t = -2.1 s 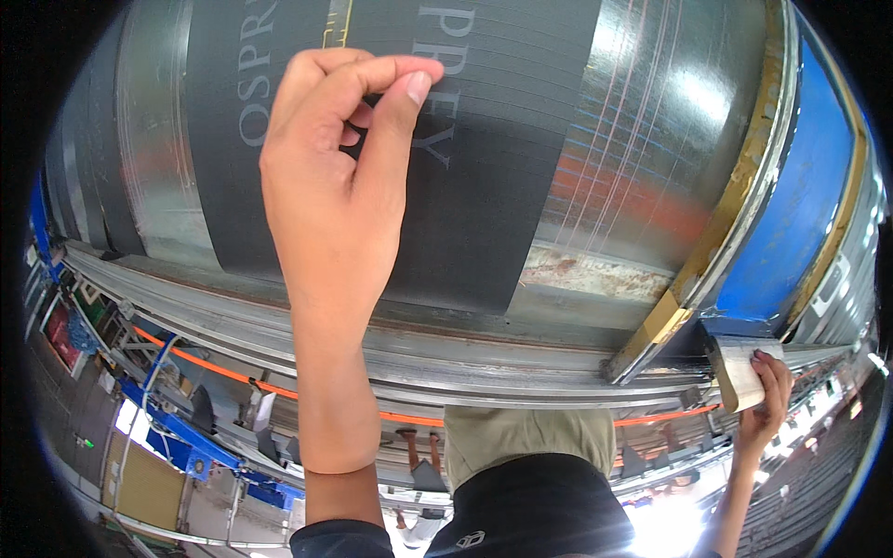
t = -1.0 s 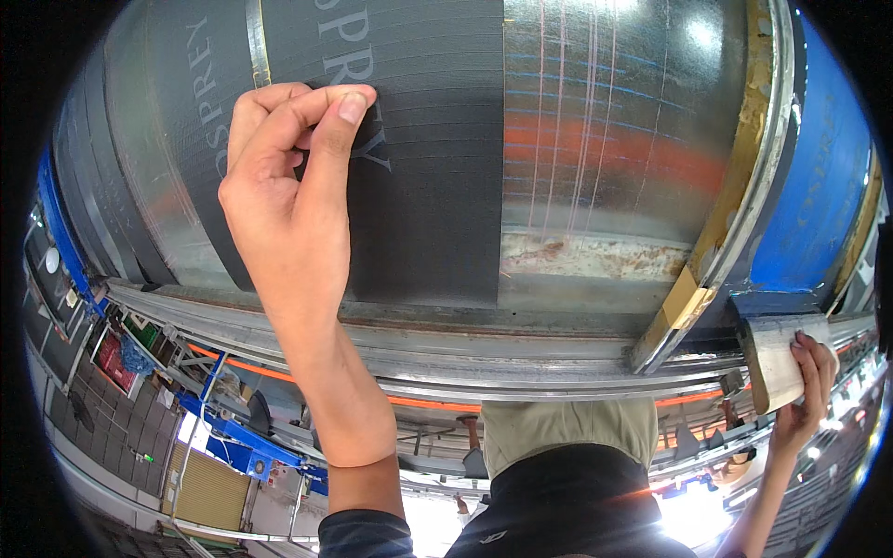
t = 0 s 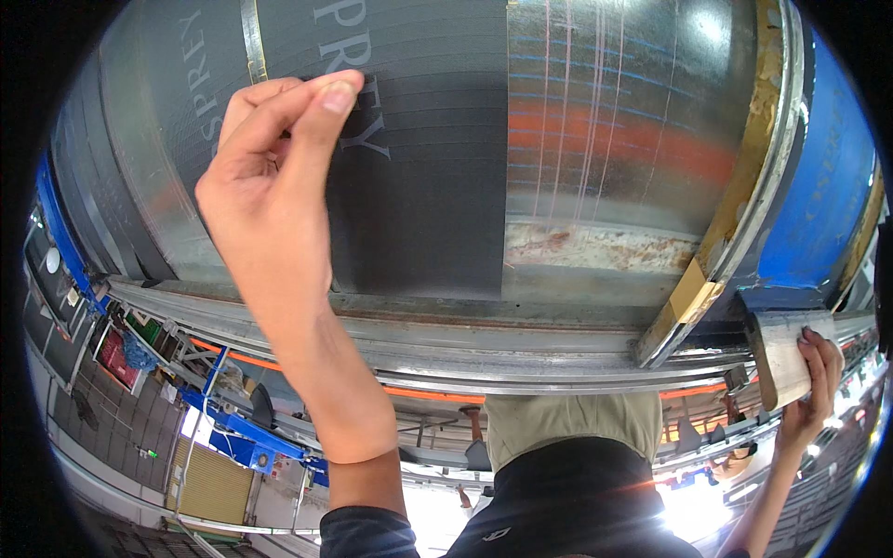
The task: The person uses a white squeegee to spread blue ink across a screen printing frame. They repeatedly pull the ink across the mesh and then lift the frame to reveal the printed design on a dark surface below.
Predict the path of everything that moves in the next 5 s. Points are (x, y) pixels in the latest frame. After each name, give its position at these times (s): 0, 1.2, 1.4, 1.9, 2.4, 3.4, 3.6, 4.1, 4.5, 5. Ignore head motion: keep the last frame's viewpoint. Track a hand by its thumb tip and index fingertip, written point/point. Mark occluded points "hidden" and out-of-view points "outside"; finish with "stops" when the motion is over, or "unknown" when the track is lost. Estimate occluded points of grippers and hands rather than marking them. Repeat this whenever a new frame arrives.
white wooden squeegee: (788, 353) (793, 347) (796, 346) (791, 344) (798, 316) (435, 305) (384, 293) (375, 261) (652, 310) (798, 290)
screen printing frame with blue mesh: (826, 167) (826, 167) (826, 167) (826, 167) (826, 167) outside (277, 11) outside hidden (835, 150)
left hand: (344, 93)/(341, 73) (155, 217)/(157, 177) (202, 242)/(199, 224) (512, 423)/(488, 374) (759, 320)/(781, 290) (334, 346)/(352, 311) (299, 329)/(304, 296) (290, 292)/(296, 267) (517, 350)/(583, 326) (754, 310)/(782, 288)

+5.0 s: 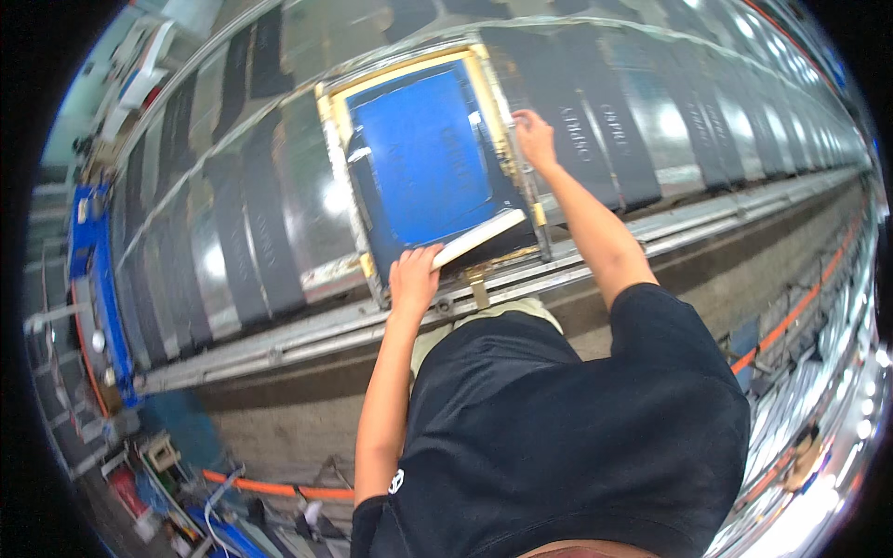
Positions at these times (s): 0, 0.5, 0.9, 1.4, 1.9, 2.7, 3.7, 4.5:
white wooden squeegee: (472, 240) (415, 244) (424, 252) (437, 288) (410, 153) (431, 217) (410, 122) (439, 232)
screen printing frame with blue mesh: (427, 167) (409, 168) (420, 175) (418, 177) (411, 167) stops
left hand: (435, 269)/(439, 247) (384, 274)/(389, 249) (385, 286)/(395, 257) (393, 308)/(410, 281) (368, 179)/(379, 158) (387, 233)/(401, 214) (373, 139)/(381, 127) (398, 255)/(406, 232)
right hand: (517, 117)/(514, 111) (499, 122)/(495, 118) (496, 123)/(491, 120) (501, 125)/(496, 121) (499, 136)/(503, 122) (483, 216)/(467, 196) (455, 117)/(445, 106) (490, 224)/(473, 206)

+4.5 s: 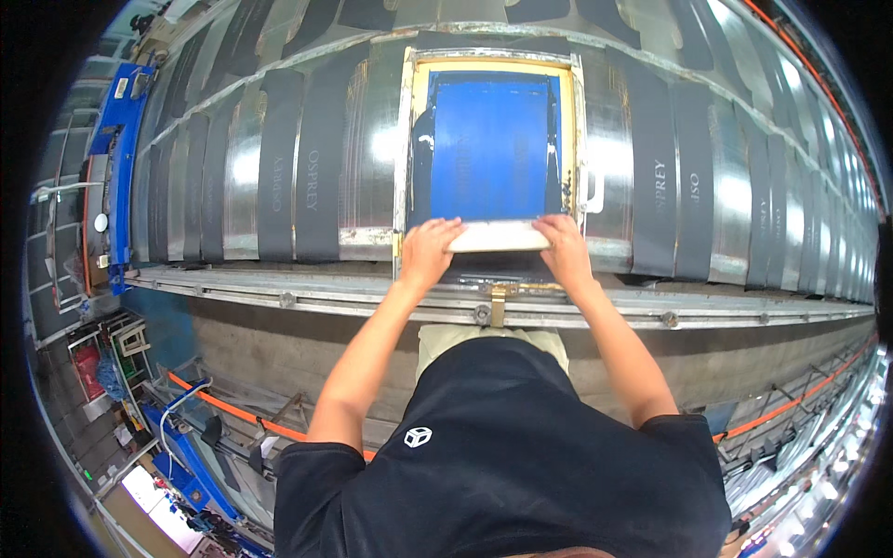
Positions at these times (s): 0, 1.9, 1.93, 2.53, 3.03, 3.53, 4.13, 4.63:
white wooden squeegee: (495, 236) (487, 270) (484, 268) (316, 261) (306, 287) (308, 173) (307, 181) (299, 236)
screen printing frame with blue mesh: (494, 162) (484, 166) (479, 164) (298, 176) (304, 182) (298, 173) stops
left hand: (447, 243)/(463, 224) (444, 279)/(458, 257) (441, 281)/(454, 257) (291, 274)/(294, 255) (277, 290)/(286, 273) (279, 185)/(286, 167) (282, 186)/(289, 177) (273, 244)/(281, 227)
right hand: (547, 246)/(538, 223) (587, 135)/(590, 130) (586, 133)/(588, 129) (384, 144)/(388, 139) (387, 143)/(391, 138) (380, 159)/(393, 149) (341, 185)/(331, 167) (336, 243)/(321, 221)

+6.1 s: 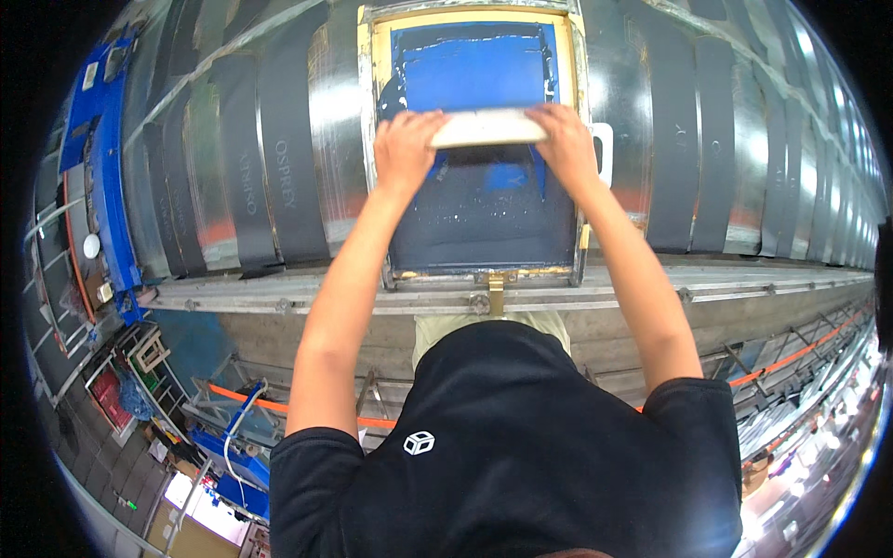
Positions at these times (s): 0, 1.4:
white wooden squeegee: (484, 128) (490, 241)
left hand: (425, 141)/(446, 117) (442, 249)/(457, 232)
right hand: (542, 140)/(530, 111) (594, 116)/(600, 106)

